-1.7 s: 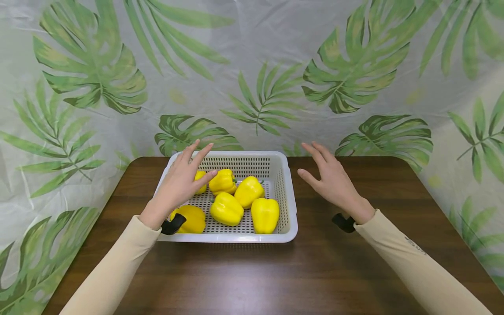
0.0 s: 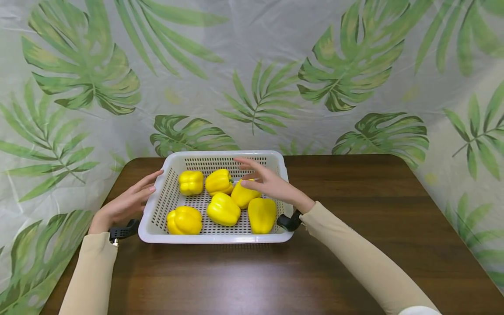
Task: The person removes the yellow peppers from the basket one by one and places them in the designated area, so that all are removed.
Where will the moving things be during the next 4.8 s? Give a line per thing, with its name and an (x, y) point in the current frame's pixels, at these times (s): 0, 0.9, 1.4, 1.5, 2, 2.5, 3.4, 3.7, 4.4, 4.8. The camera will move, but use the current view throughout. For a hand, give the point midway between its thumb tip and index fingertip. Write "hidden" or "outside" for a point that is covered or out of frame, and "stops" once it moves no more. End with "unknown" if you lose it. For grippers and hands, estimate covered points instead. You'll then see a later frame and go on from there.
yellow bell pepper: (224, 209) (224, 209) (219, 215) (218, 215) (217, 214) (217, 212) (245, 188) (257, 180) (278, 172) (286, 170)
right hand: (242, 171) (228, 192) (222, 203) (221, 205) (220, 207) (221, 203) (251, 180) (264, 172) (287, 163) (295, 161)

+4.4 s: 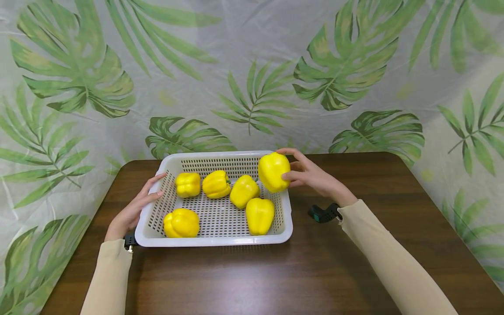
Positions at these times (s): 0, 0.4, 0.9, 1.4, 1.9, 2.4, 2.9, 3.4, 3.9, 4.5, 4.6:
yellow bell pepper: (274, 172) (283, 170) (297, 167) (305, 169) (309, 175) (307, 180) stops
right hand: (283, 163) (292, 161) (305, 158) (313, 162) (316, 168) (314, 172) (314, 174) (319, 171) (323, 164) (309, 163) (305, 162)

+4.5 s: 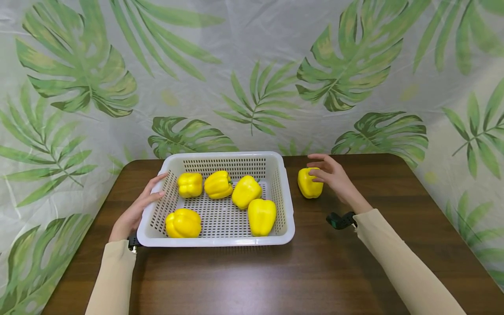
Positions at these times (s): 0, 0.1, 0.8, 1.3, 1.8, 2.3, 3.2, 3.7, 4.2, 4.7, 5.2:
right hand: (312, 164) (308, 163) (279, 161) (260, 164) (252, 172) (251, 177) (246, 184) (247, 184) (248, 184) (248, 180) (248, 175)

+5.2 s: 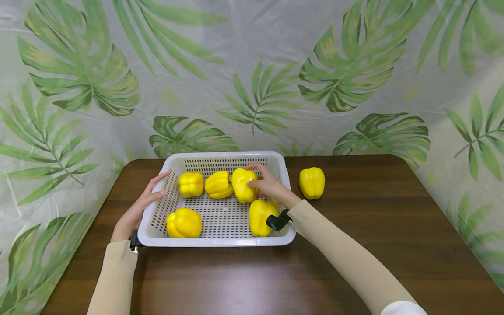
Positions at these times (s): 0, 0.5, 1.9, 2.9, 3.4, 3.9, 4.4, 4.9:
yellow bell pepper: (245, 185) (246, 182) (271, 171) (295, 170) (309, 170) (322, 172) (335, 173) (342, 177)
right hand: (250, 175) (252, 171) (280, 160) (305, 159) (320, 159) (332, 161) (344, 164) (352, 167)

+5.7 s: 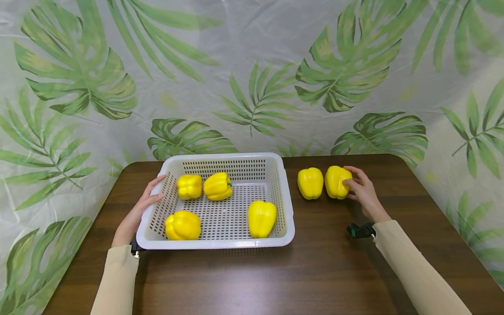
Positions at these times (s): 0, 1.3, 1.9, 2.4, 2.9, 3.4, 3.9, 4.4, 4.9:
right hand: (347, 172) (351, 171) (349, 167) (326, 168) (307, 172) (290, 174) (271, 180) (257, 190) (252, 198)

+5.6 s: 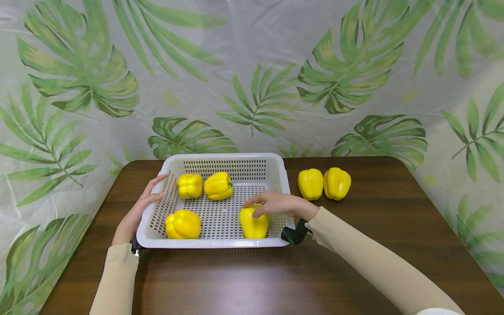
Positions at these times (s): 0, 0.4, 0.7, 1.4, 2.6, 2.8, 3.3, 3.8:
yellow bell pepper: (254, 221) (250, 221) (249, 219) (247, 219) (250, 200) (252, 198) (261, 189) (271, 186)
right hand: (252, 210) (249, 209) (246, 213) (243, 213) (252, 191) (256, 189) (265, 179) (276, 175)

